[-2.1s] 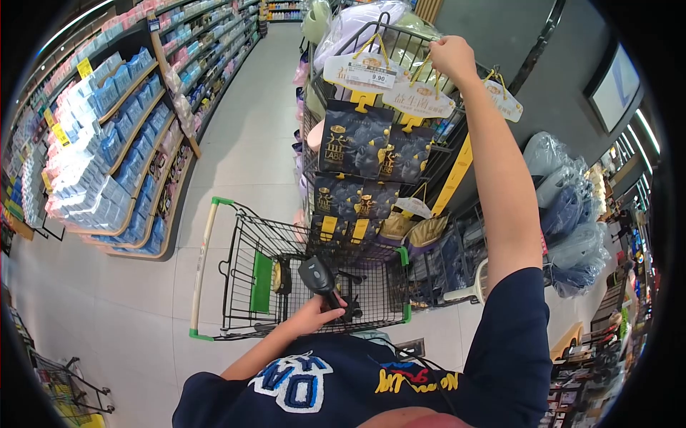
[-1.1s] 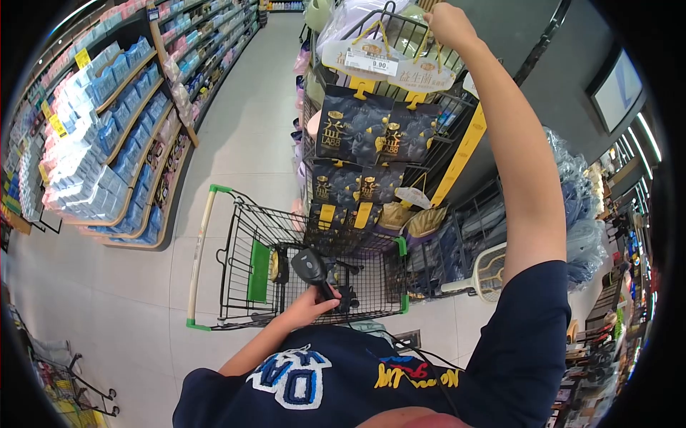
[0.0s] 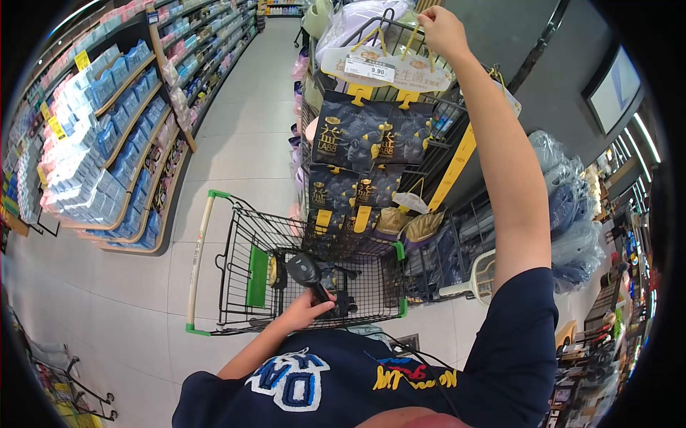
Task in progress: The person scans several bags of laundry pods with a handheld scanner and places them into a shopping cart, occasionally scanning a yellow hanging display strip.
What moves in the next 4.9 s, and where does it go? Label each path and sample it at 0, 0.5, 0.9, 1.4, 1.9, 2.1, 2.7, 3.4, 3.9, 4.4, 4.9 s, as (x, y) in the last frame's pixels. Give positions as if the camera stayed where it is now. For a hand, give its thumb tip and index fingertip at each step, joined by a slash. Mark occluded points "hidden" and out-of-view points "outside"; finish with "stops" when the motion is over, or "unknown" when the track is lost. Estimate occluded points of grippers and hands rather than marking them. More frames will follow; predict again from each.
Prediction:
yellow display strip with dark bags and white header card: (392, 152) (400, 155) (397, 158) (389, 164) (389, 164) (389, 167) (390, 170) (394, 169) (392, 174) (391, 179) (380, 174)
right hand: (421, 16)/(426, 19) (398, 8)/(403, 10) (393, 13)/(399, 17) (395, 9)/(401, 15) (400, 14)/(404, 20) (397, 19)/(401, 22) (413, 26)/(417, 30) (429, 32)/(430, 38) unknown

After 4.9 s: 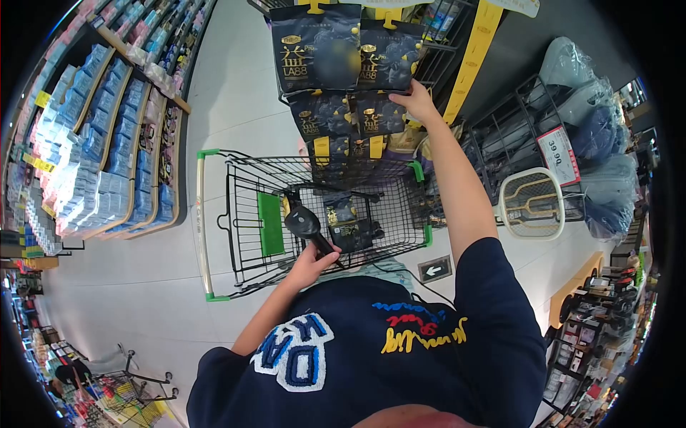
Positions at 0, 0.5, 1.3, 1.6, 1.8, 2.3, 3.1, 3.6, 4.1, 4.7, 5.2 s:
black handheld barcode scanner: (305, 226) (301, 226) (331, 220) (372, 225) (391, 226) (395, 227) (355, 238) (395, 227) (396, 214) (401, 225) (452, 219)
dark blue and gold laundry pod bag: (288, 208) (288, 208) (288, 208) (288, 208) (288, 208) (292, 202) (328, 216) (346, 231) (361, 213) (386, 214) (429, 215)
left hand: (336, 254)/(333, 246) (333, 253)/(330, 245) (353, 247)/(351, 237) (364, 256)/(366, 250) (330, 242)/(323, 242) (302, 215)/(291, 215) (325, 236)/(320, 231) (325, 249)/(330, 237) (354, 228)/(340, 211) (378, 215)/(376, 218) (419, 206)/(411, 205)
right hand: (388, 97)/(394, 82) (384, 99)/(385, 100) (351, 234)/(346, 220) (364, 236)/(365, 235) (384, 238)/(385, 237) (388, 238)/(390, 238) (351, 254)/(354, 253) (379, 236)/(381, 231) (379, 229)/(390, 221) (404, 238)/(410, 218) (446, 230)/(452, 220)

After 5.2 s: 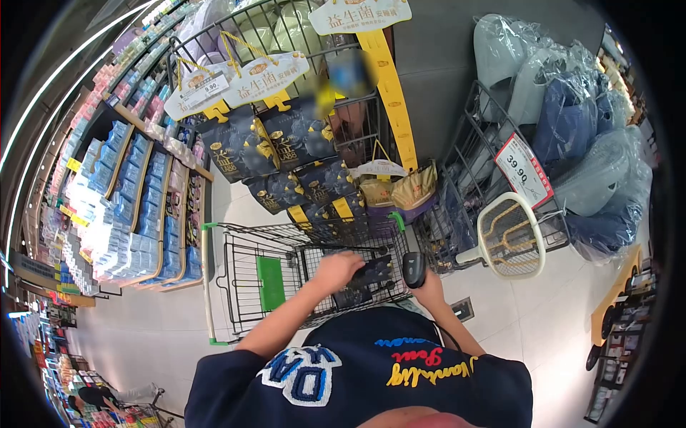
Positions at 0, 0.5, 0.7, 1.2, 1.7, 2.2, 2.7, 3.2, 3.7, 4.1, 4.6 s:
black handheld barcode scanner: (414, 271) (422, 277) (427, 279) (434, 278) (434, 275) (430, 276) (428, 278) (428, 279) stops
dark blue and gold laundry pod bag: (370, 273) (380, 183) (378, 166) (381, 158) (357, 219) (342, 221) (339, 223) (327, 188) (332, 187) (330, 191) (328, 191)
left hand: (363, 265)/(357, 264) (370, 175)/(369, 167) (367, 136)/(365, 124) (375, 132)/(371, 126) (354, 201)/(351, 197) (335, 209)/(333, 206) (331, 206)/(329, 203) (319, 173)/(318, 168) (321, 176)/(321, 170) (321, 177)/(319, 173) (309, 170)/(307, 169)
right hand: (405, 283)/(415, 272) (418, 290)/(423, 275) (422, 292)/(428, 280) (427, 290)/(434, 281) (426, 287)/(433, 280) (422, 289)/(430, 281) (421, 291)/(428, 281) stops

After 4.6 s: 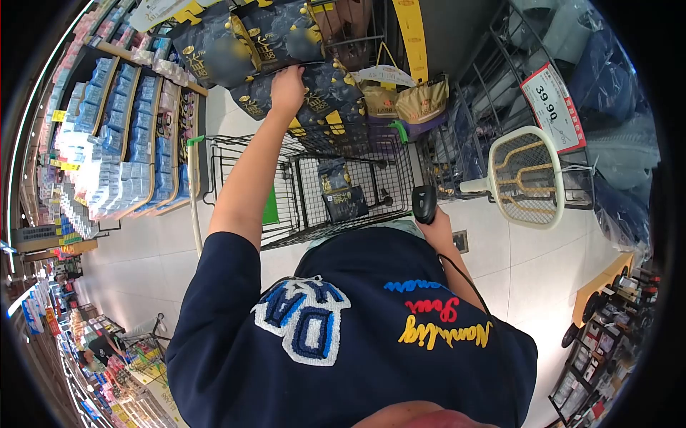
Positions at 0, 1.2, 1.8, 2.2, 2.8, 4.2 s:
black handheld barcode scanner: (424, 205) (420, 204) (429, 210) (442, 238) (467, 253) (372, 214)
dark blue and gold laundry pod bag: (346, 204) (346, 204) (346, 204) (346, 204) (349, 201) (327, 192)
left hand: (301, 69)/(299, 68) (294, 76)/(301, 70) (323, 172)/(313, 151) (332, 217)/(323, 214) (347, 201)/(326, 204) (319, 199)/(320, 194)
right hand: (417, 220)/(423, 206) (413, 221)/(419, 207) (422, 224)/(428, 214) (435, 252)/(442, 244) (457, 266)/(467, 265) (369, 231)/(374, 222)

